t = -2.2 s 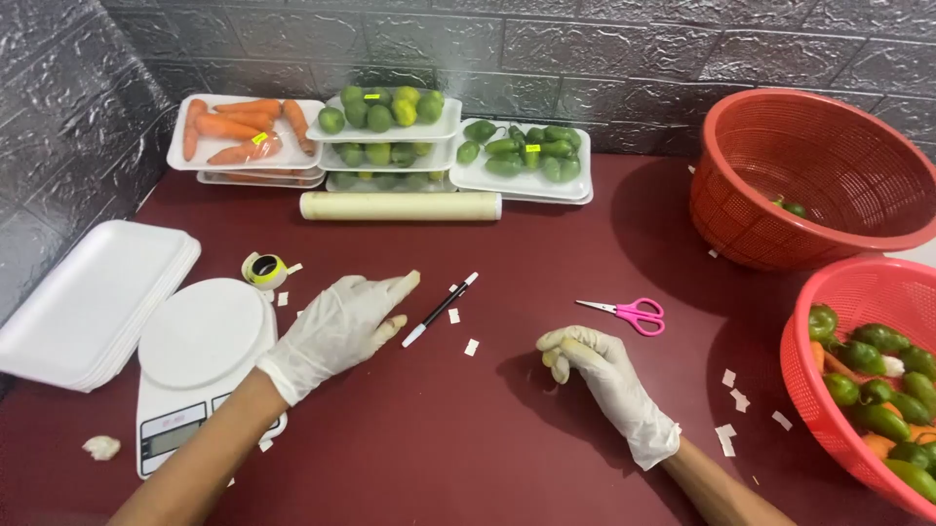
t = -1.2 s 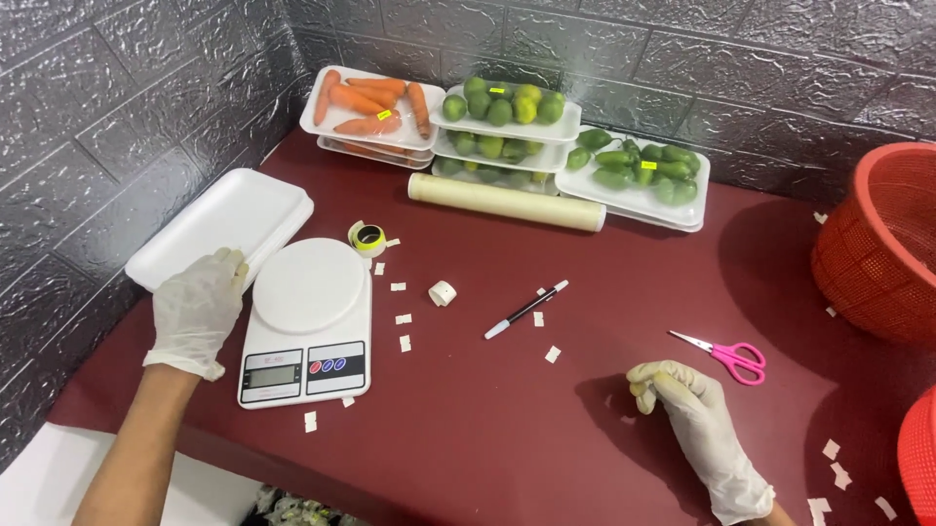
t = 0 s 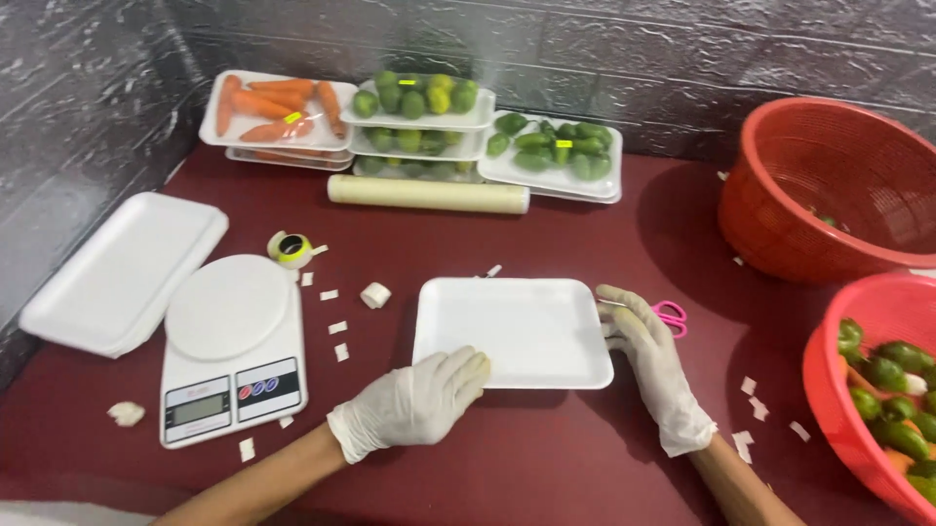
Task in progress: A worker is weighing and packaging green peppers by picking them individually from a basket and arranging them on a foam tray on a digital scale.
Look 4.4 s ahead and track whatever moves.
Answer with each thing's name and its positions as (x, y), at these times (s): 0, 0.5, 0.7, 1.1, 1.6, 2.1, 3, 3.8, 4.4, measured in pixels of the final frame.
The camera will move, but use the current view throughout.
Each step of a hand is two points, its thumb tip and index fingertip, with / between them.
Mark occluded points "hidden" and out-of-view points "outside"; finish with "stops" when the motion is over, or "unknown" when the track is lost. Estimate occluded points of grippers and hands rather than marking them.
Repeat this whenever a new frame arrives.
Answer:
white foam tray: (512, 332) (533, 333) (554, 302) (578, 284) (607, 266) (611, 263) (559, 299) (551, 307) (552, 309)
white digital kitchen scale: (231, 346) (231, 346) (231, 346) (235, 340) (245, 330) (472, 383) (531, 381) (543, 367) (543, 367)
left hand: (468, 384)/(485, 366) (431, 358)/(439, 340) (253, 345)/(196, 312) (273, 378)/(144, 342) (186, 337)/(173, 305) (417, 382)/(406, 330) (511, 380)/(473, 369) (513, 425)/(543, 418) (526, 431)/(540, 409)
right hand: (616, 311)/(597, 293) (607, 329)/(606, 290) (629, 320)/(630, 288) (642, 315)/(642, 286) (664, 312)/(663, 283) (679, 308)/(674, 280) (644, 313)/(629, 289) (635, 315)/(623, 287) (636, 317)/(624, 287)

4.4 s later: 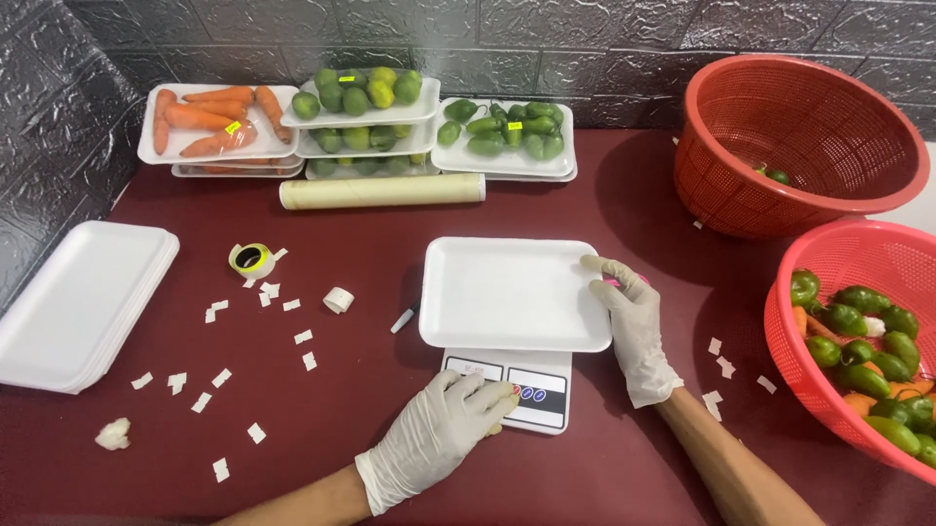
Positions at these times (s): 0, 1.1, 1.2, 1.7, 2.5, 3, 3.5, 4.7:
green pepper with curved stem: (844, 319) (844, 319) (844, 319) (844, 319) (844, 319) (844, 319) (832, 314) (584, 235)
left hand: (500, 417)/(511, 394) (495, 403)/(504, 395) (499, 398)/(505, 400) (509, 398)/(517, 384) (524, 488)/(512, 505) (521, 491)/(497, 501) (532, 492)/(503, 498) (532, 490)/(500, 498)
right hand: (596, 293)/(583, 264) (593, 290)/(585, 258) (591, 290)/(583, 259) (590, 292)/(581, 259) (616, 273)/(624, 245) (735, 240)/(728, 217) (815, 328)/(840, 311) (568, 243)/(561, 227)

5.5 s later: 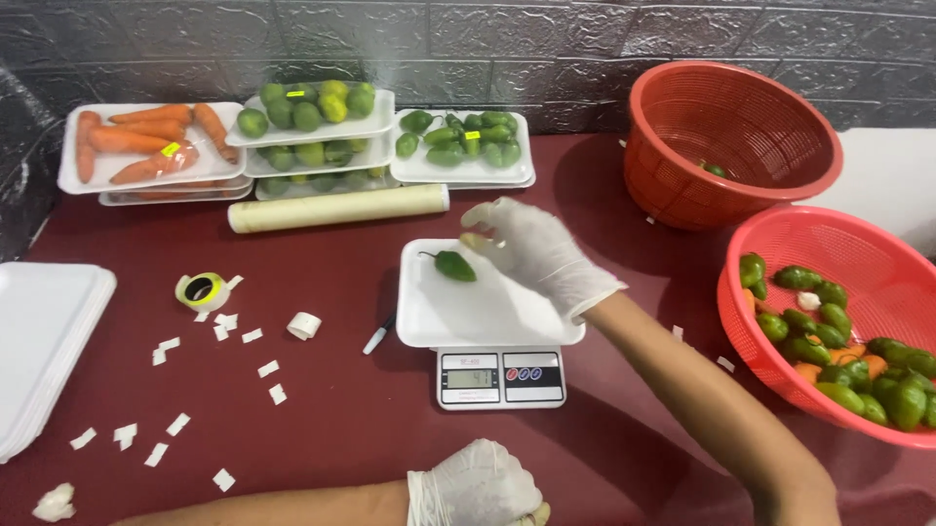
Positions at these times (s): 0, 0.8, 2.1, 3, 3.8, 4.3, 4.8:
plump green pepper: (752, 270) (754, 268) (495, 271) stops
dark green pepper: (797, 278) (797, 278) (797, 278) (800, 273) (751, 219) (532, 262) (526, 270)
right hand: (465, 239)/(465, 228) (741, 288)/(748, 262) (509, 298)/(495, 257) (804, 291)/(787, 276) (731, 246)/(754, 227) (527, 273)/(538, 259) (563, 264)/(561, 250)

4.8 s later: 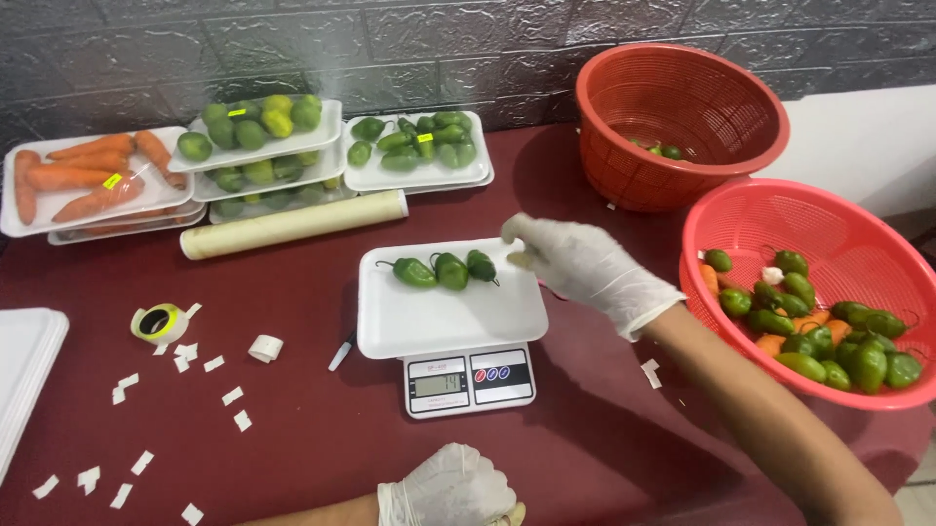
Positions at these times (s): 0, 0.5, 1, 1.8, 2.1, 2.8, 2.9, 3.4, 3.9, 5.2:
green pepper with thin stem: (791, 263) (791, 263) (792, 258) (786, 193) (667, 191) (509, 251) (507, 259) (502, 272) (512, 259) (512, 259)
right hand: (517, 258)/(515, 244) (748, 212)/(749, 220) (772, 265)/(788, 272) (786, 190)/(783, 170) (658, 198)/(659, 175) (496, 254)/(508, 257) (505, 247)/(511, 252) (499, 255)/(502, 262) (517, 242)/(506, 248) (551, 242)/(549, 231)

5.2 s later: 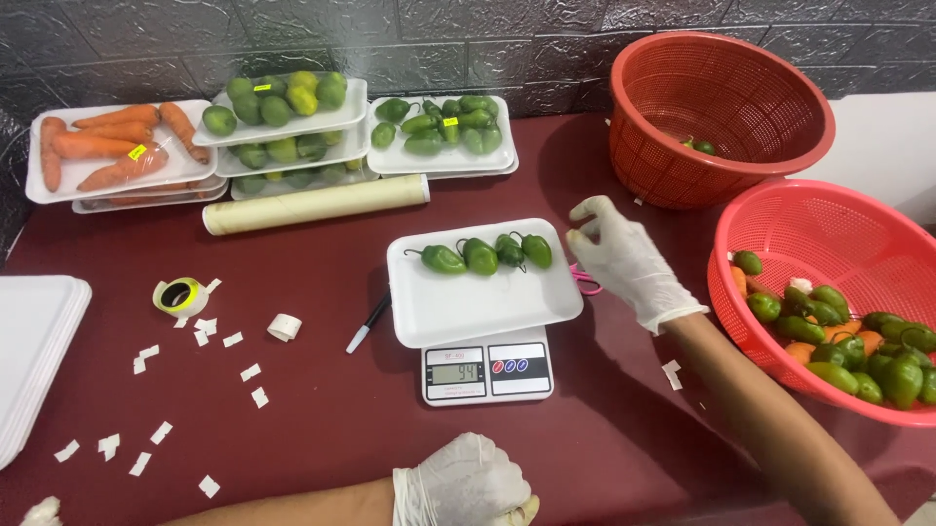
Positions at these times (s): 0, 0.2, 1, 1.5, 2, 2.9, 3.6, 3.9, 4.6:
slender light green pepper: (829, 300) (829, 300) (829, 300) (840, 295) (754, 217) (438, 277) stops
left hand: (523, 489)/(486, 505) (528, 491)/(493, 501) (517, 488)/(483, 502) (516, 484)/(482, 497) (520, 484)/(484, 498) (509, 487)/(485, 501) (525, 486)/(487, 497) (526, 491)/(486, 496) (473, 363)/(437, 396)
right hand: (576, 237)/(574, 225) (626, 222)/(626, 205) (834, 246)/(829, 237) (824, 292)/(812, 293) (746, 220)/(743, 203) (428, 283)/(421, 267) (527, 238)/(523, 227) (712, 212)/(709, 199) (735, 263)/(744, 256)

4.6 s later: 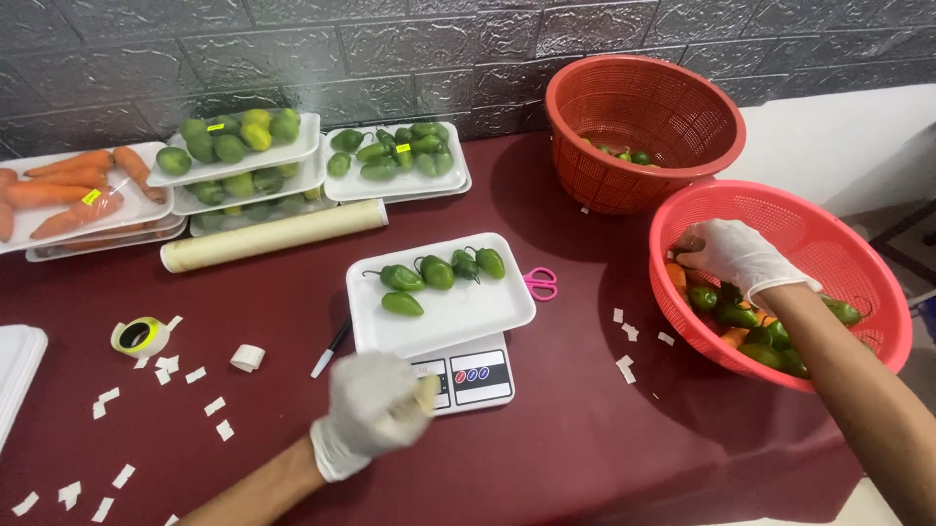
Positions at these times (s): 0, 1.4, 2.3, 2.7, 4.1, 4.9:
small green pepper: (687, 245) (434, 277) (430, 293) stops
left hand: (429, 372)/(396, 407) (333, 281)/(315, 305) (326, 284)/(311, 306) (316, 285)/(305, 312) (331, 285)/(311, 305) (331, 289)/(311, 304)
right hand: (677, 259)/(685, 252) (435, 294)/(432, 274) (551, 246)/(552, 233) (717, 254)/(714, 245) (460, 291)/(461, 269) (473, 288)/(475, 271)

